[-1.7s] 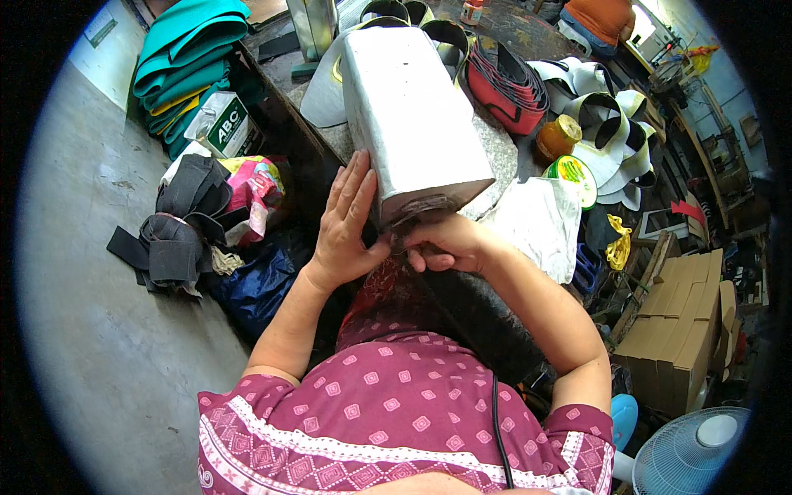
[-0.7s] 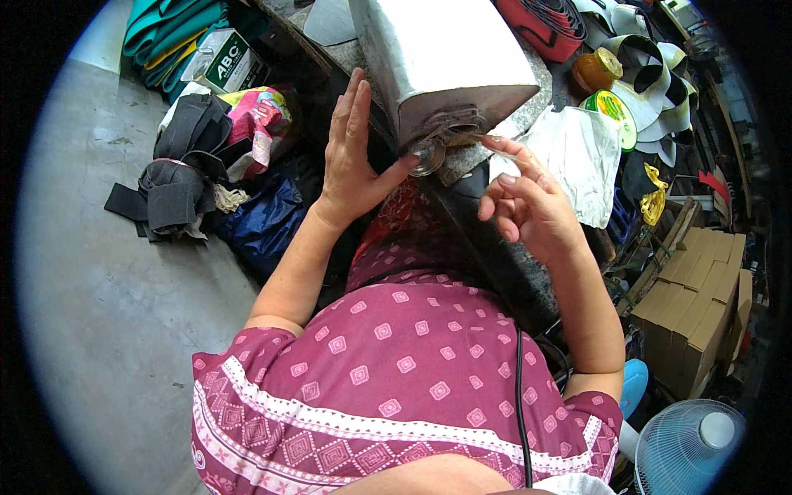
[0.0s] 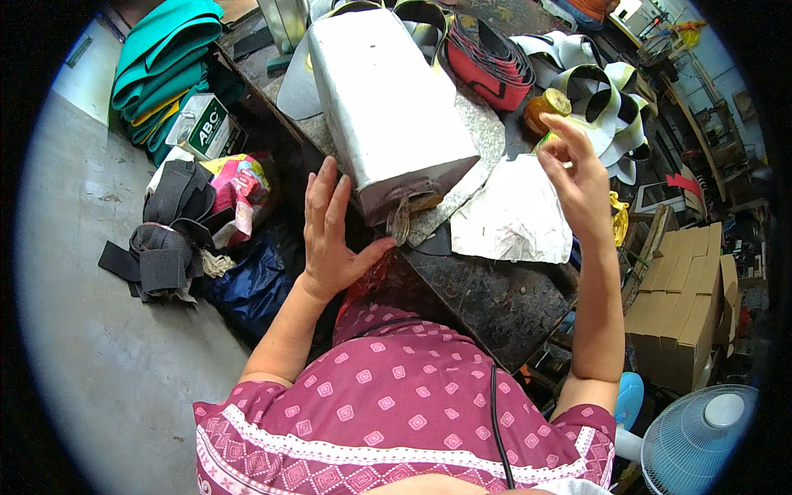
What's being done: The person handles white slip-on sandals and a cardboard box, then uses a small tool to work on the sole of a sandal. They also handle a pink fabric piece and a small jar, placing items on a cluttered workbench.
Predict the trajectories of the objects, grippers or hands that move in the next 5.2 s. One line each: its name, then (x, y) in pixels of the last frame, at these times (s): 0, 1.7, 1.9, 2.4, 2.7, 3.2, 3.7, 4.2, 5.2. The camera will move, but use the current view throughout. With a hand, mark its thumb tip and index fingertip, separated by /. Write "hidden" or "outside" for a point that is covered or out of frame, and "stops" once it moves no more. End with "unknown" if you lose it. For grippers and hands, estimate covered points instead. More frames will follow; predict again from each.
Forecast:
pink fabric shoe upper with black trim: hidden (611, 267) (642, 352) (552, 274) (548, 271) (553, 283) (546, 278) (537, 293) (545, 254)
left hand: (393, 238)/(349, 177) (570, 331)/(581, 261) (554, 271)/(562, 242) (570, 262)/(572, 232) (564, 249)/(571, 226) (574, 258)/(576, 236) (566, 255)/(571, 231) (541, 286)/(560, 245) (519, 275)/(540, 244)
right hand: (544, 154)/(548, 114) (680, 246)/(702, 196) (696, 284)/(706, 215) (667, 270)/(611, 214) (608, 328)/(592, 233) (560, 309)/(597, 221) (580, 329)/(597, 221) (643, 345)/(619, 229) (554, 127)/(592, 89)

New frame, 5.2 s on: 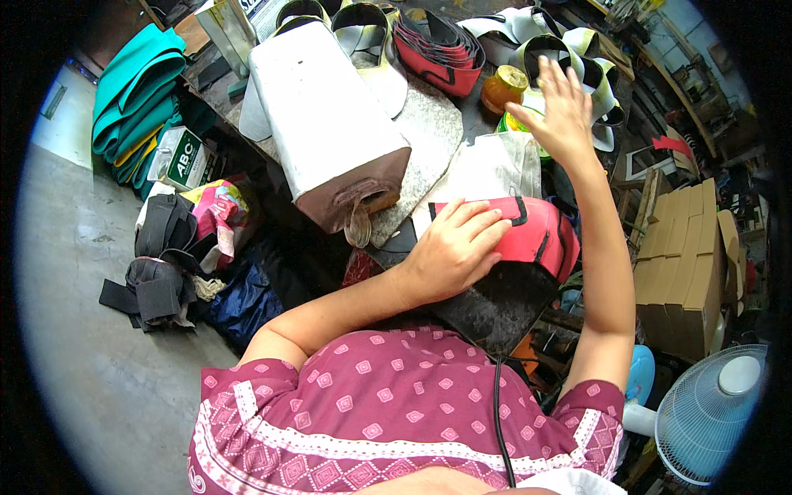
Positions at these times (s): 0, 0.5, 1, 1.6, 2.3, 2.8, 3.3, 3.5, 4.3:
large silver metal glue tin: (327, 124) (327, 124) (327, 124) (327, 124) (327, 124) (327, 124) (348, 133) stops
left hand: (491, 259)/(506, 225) (489, 272)/(506, 234) (492, 272)/(506, 236) (493, 272)/(508, 238) (495, 269)/(508, 237) (427, 266)/(389, 261) (357, 215)/(305, 169) (355, 214)/(304, 171) (346, 213)/(306, 166)
right hand: (509, 105)/(544, 60) (499, 89)/(500, 56) (499, 100)/(516, 52) (496, 97)/(524, 75) (506, 80)/(541, 36) (479, 203)/(465, 169) (405, 207)/(405, 194) (403, 204)/(406, 196) (387, 215)/(384, 205)

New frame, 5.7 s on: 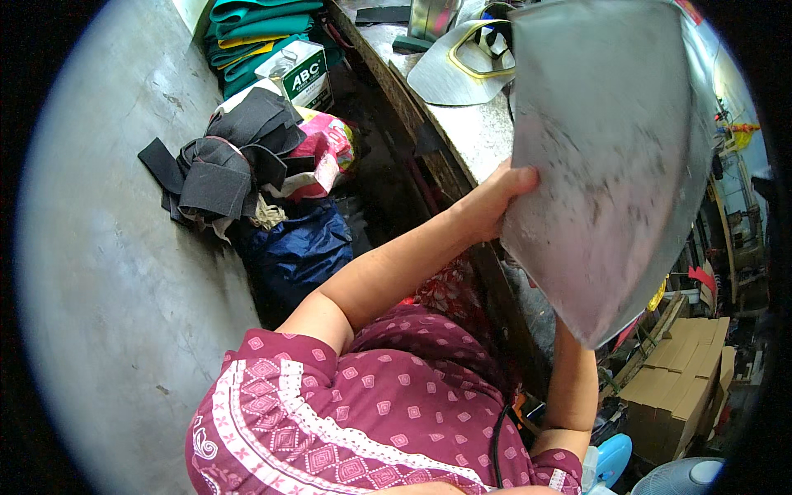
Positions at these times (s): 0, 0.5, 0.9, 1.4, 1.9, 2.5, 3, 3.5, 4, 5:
large silver metal glue tin: (606, 167) (616, 175) (616, 183) (590, 167) (577, 164) (577, 173) (515, 117) (506, 114) (545, 145) (707, 331)
left hand: (527, 164)/(562, 157) (532, 174)/(571, 159) (534, 180)/(570, 166) (511, 170)/(553, 168) (493, 156)/(545, 165) (505, 157)/(544, 166) (445, 99)/(494, 98) (443, 95)/(492, 97) (470, 119)/(523, 122) (719, 302)/(720, 213)
right hand: (557, 249)/(556, 225) (569, 263)/(569, 239) (566, 257)/(565, 232) (567, 248)/(565, 224) (568, 242)/(565, 217) (540, 243)/(532, 218) (557, 236)/(543, 203) (612, 244)/(641, 207) (555, 208)/(628, 183) (716, 358)/(732, 349)

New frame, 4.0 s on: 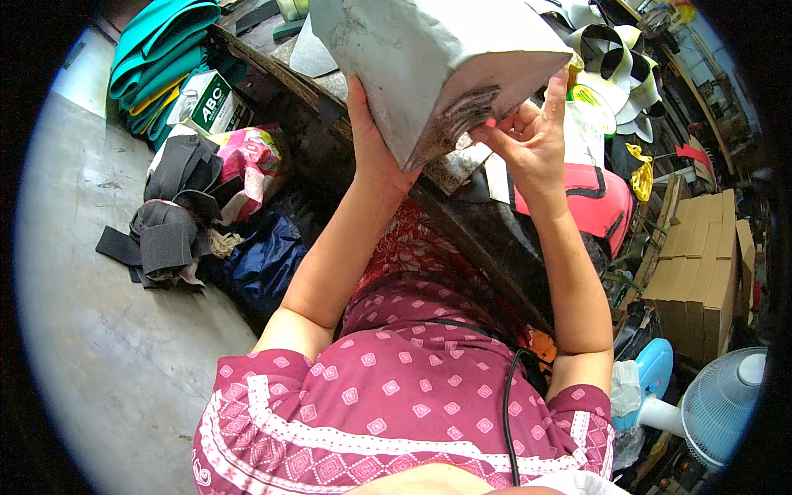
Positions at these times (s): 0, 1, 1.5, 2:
large silver metal glue tin: (443, 64) (715, 217) (675, 292) (599, 283)
left hand: (339, 76)/(409, 51) (716, 177)/(681, 69) (546, 277)/(575, 258) (535, 275)/(552, 255)
right hand: (478, 126)/(558, 68) (732, 244)/(748, 228) (661, 314)/(702, 334) (595, 300)/(631, 277)

